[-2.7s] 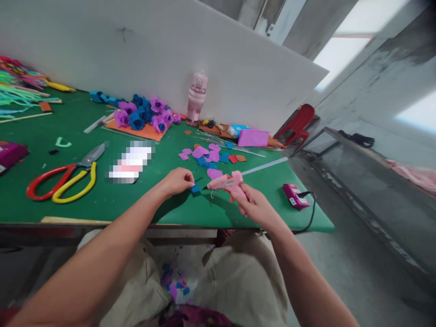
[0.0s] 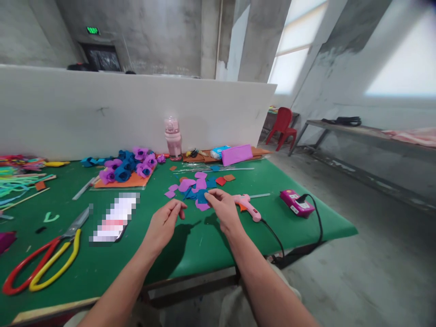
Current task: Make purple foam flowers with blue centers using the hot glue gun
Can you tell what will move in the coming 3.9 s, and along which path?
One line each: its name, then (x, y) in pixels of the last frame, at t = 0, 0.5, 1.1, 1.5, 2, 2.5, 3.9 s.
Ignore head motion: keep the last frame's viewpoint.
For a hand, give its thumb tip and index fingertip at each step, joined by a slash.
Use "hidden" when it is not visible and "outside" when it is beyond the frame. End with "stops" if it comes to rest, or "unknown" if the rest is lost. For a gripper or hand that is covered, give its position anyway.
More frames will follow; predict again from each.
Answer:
blue foam petal piece: (200, 196) (196, 194) (194, 194) (192, 197) (192, 198) (192, 198) (189, 195)
thin green flower stem: (183, 204) (184, 205) (187, 205) (189, 207) (188, 210) stops
left hand: (183, 205)/(187, 207) (187, 206)/(187, 210) (190, 209)/(190, 209) stops
right hand: (205, 194)/(206, 197) (200, 191)/(201, 195) (198, 193)/(198, 195) (197, 194)/(196, 197) (196, 195)/(196, 199) (197, 195)/(196, 199) (190, 202)/(190, 197)

